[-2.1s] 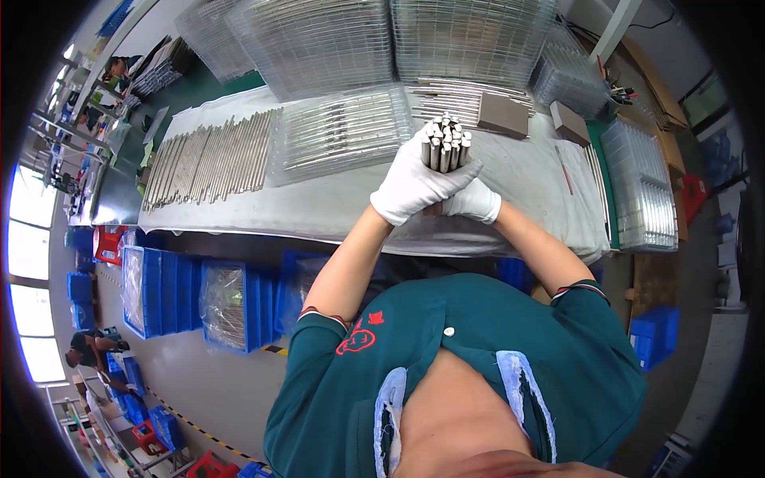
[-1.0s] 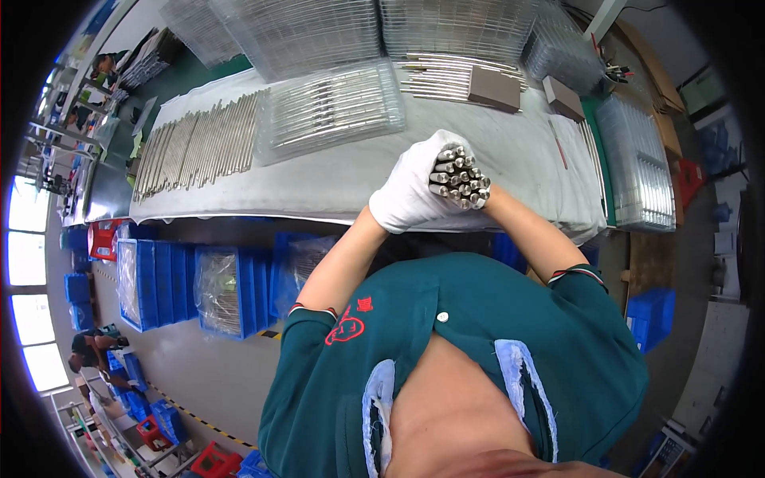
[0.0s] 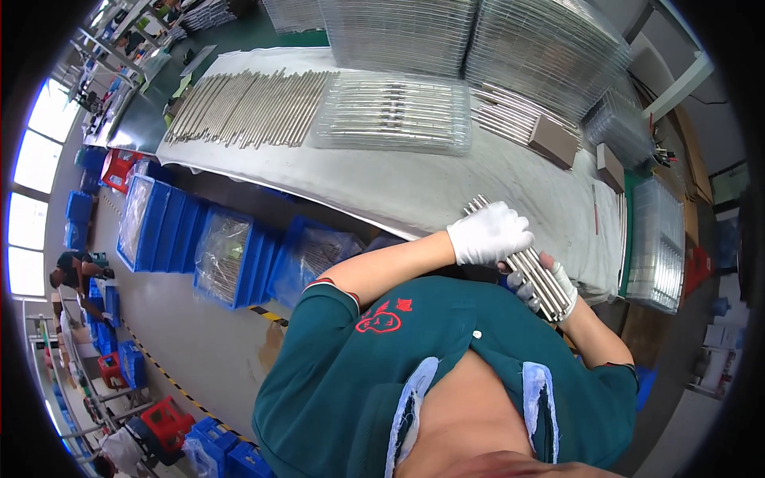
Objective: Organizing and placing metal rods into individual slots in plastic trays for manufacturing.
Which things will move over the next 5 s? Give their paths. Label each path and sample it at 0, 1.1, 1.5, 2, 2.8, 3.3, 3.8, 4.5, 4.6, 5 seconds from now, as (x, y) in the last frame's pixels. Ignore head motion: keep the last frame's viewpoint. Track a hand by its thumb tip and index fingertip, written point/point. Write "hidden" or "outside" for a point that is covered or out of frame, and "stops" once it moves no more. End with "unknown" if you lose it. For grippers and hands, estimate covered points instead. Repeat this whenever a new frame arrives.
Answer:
bundle of metal rods: (519, 257) (499, 148) (400, 165) (388, 171) (393, 180) stops
small handful of metal rods: hidden hidden hidden hidden (432, 109) (385, 111) (384, 100) (381, 110) (382, 111) (378, 118)
left hand: (514, 252)/(521, 239) (518, 179)/(506, 133) (404, 147)/(405, 145) (375, 146)/(390, 137) (384, 155)/(389, 150) stops
right hand: (543, 248)/(500, 264) (465, 193)/(467, 162) (417, 204)/(433, 184) (413, 171)/(441, 158) (464, 130)/(464, 114) (415, 116)/(418, 102) (412, 99)/(414, 87) (404, 104)/(411, 96) (400, 107)/(410, 100) (401, 113)/(412, 105)

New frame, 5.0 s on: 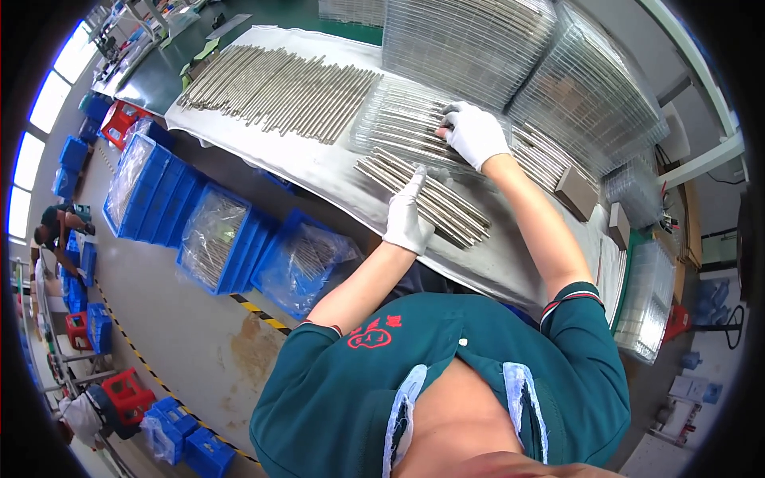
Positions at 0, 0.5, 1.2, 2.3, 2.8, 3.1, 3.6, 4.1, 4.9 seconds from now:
bundle of metal rods: (426, 197) (415, 187) (423, 194) (426, 196) (426, 196) (414, 195) (410, 190) stops
small handful of metal rods: (416, 131) (433, 143) hidden hidden hidden hidden hidden hidden hidden
small handful of metal rods: hidden hidden (432, 134) (433, 96) (447, 112) hidden hidden hidden hidden
left hand: (418, 168)/(427, 164) (415, 164)/(423, 162) (415, 165)/(421, 155) (423, 171)/(425, 164) (421, 170)/(418, 162) (407, 167)/(403, 153) (395, 160)/(400, 152) (402, 161)/(404, 152) (404, 159)/(407, 150)
right hand: (440, 132)/(452, 126) (443, 223)/(459, 193) (465, 158)/(484, 153) (459, 103)/(457, 91) (527, 203)/(533, 174) (654, 321)/(670, 314) (626, 350)/(631, 346) (661, 346)/(657, 348) (626, 351)/(629, 348)

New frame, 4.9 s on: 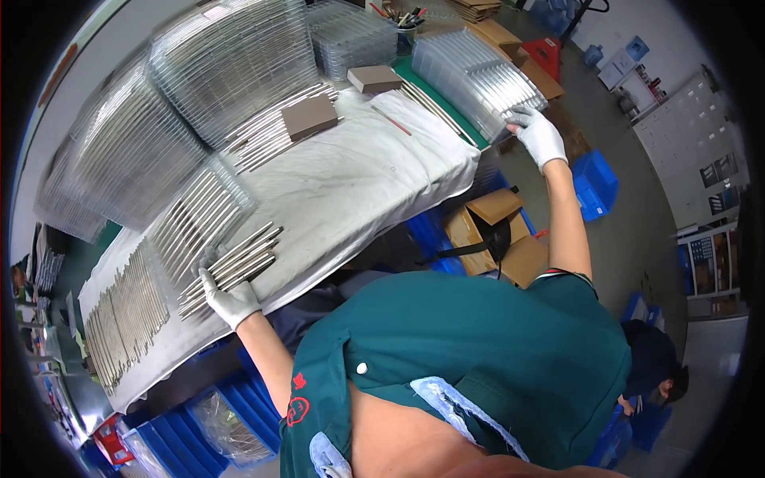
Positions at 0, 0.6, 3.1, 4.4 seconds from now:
bundle of metal rods: (229, 270) (231, 269) (262, 183) (240, 270)
clear plastic slotted tray: (480, 78) (478, 79) (183, 229) (183, 229)
left hand: (200, 269)/(196, 262) (202, 266)/(198, 257) (269, 187)/(255, 180) (209, 270)/(210, 258)
right hand: (509, 125)/(509, 119) (511, 111)/(519, 108) (283, 236)/(263, 227) (220, 216)/(215, 201)

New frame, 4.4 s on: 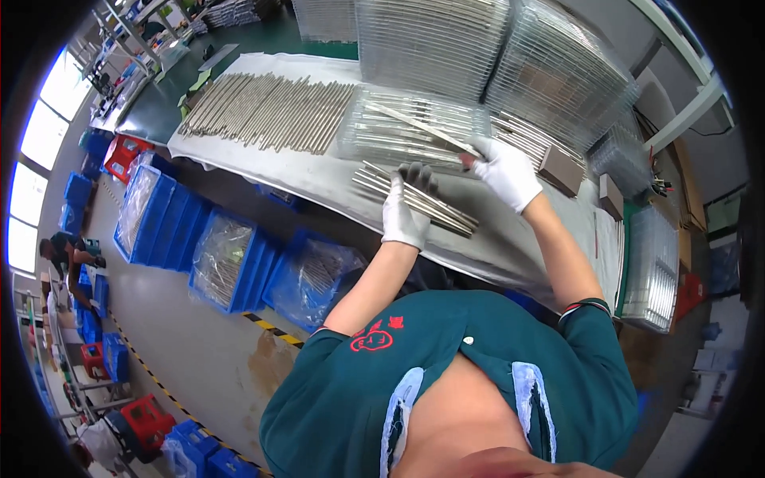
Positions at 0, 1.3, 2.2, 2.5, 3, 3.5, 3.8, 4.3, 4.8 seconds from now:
bundle of metal rods: (416, 200) (422, 201) (480, 178) (439, 194) (421, 112) (416, 104) (414, 101) stops
small handful of metal rods: (428, 129) (410, 128) (415, 135) hidden hidden hidden hidden hidden hidden
left hand: (396, 172)/(407, 166) (406, 175)/(415, 166) (492, 183)/(499, 185) (434, 164)/(447, 162) (396, 160)/(412, 153) (401, 163)/(412, 155) stops
right hand: (463, 159)/(466, 144) (439, 128)/(439, 111) (459, 223)/(451, 220) (457, 223)/(443, 225) (453, 116)/(454, 105) (447, 110)/(447, 98) (443, 106)/(445, 94) (441, 100)/(438, 90) (444, 94)/(443, 81)

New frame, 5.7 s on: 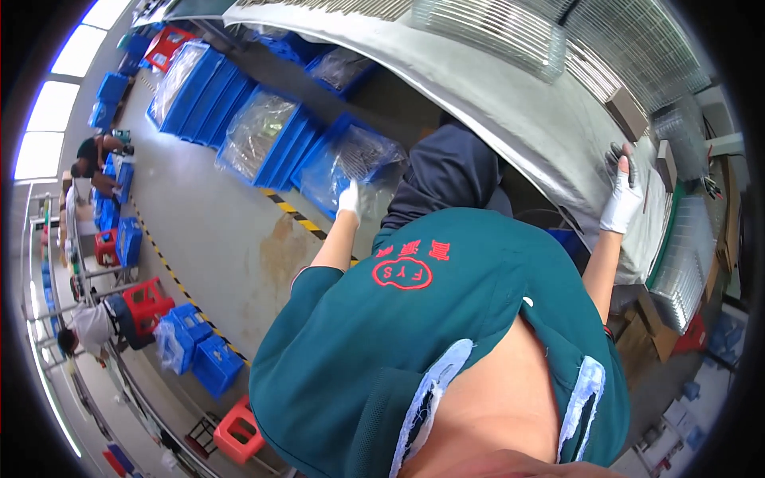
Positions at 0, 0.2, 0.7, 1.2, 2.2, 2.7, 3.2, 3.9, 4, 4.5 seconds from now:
stack of clear trays filled with rods: (490, 33) (490, 33) (490, 33) (490, 33) (486, 26) (487, 21) (479, 26) outside outside outside
clear plastic slotted tray: (493, 24) (493, 24) (493, 24) (493, 24) (487, 23) (487, 20) (481, 24) outside outside outside
left hand: (354, 176)/(364, 184) (353, 246)/(351, 250) (373, 208)/(373, 207) (361, 198)/(361, 196) outside/(422, 14) outside/(443, 7) (443, 18)/(451, 16) outside outside outside
right hand: (624, 157)/(623, 146) (620, 154)/(620, 141) (630, 179)/(630, 164) (636, 180)/(631, 163) (553, 61)/(546, 65) (559, 54)/(554, 68) (533, 66)/(520, 78) outside outside outside

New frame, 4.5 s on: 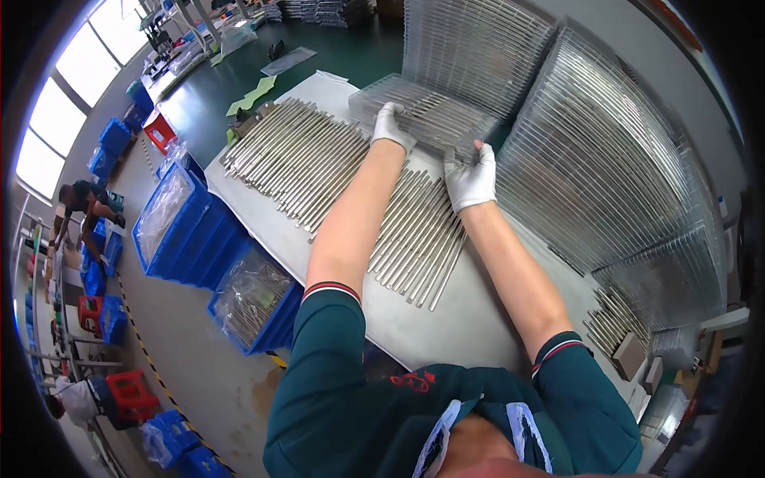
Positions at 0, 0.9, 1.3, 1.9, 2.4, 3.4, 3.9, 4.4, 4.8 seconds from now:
stack of clear trays filled with rods: (424, 117) (444, 125) (439, 124) (439, 134) (439, 134) (441, 114) (434, 121) (431, 122) (441, 116)
clear plastic slotted tray: (427, 111) (446, 118) (442, 117) (442, 127) (442, 127) (443, 108) (436, 114) (433, 116) (444, 110)
left hand: (399, 103)/(403, 98) (427, 111)/(425, 111) (423, 109)/(416, 114) (384, 261)/(390, 236) (387, 176)/(382, 158) (377, 128)/(375, 125) (376, 125)/(378, 117) (367, 118)/(370, 107) (366, 111)/(370, 92)
right hand: (483, 141)/(477, 141) (497, 291)/(481, 275) (502, 315)/(491, 300) (491, 360)/(488, 340) (491, 367)/(486, 343) (422, 140)/(405, 95) (422, 122)/(421, 92) (421, 129)/(414, 90) (416, 144)/(407, 103)

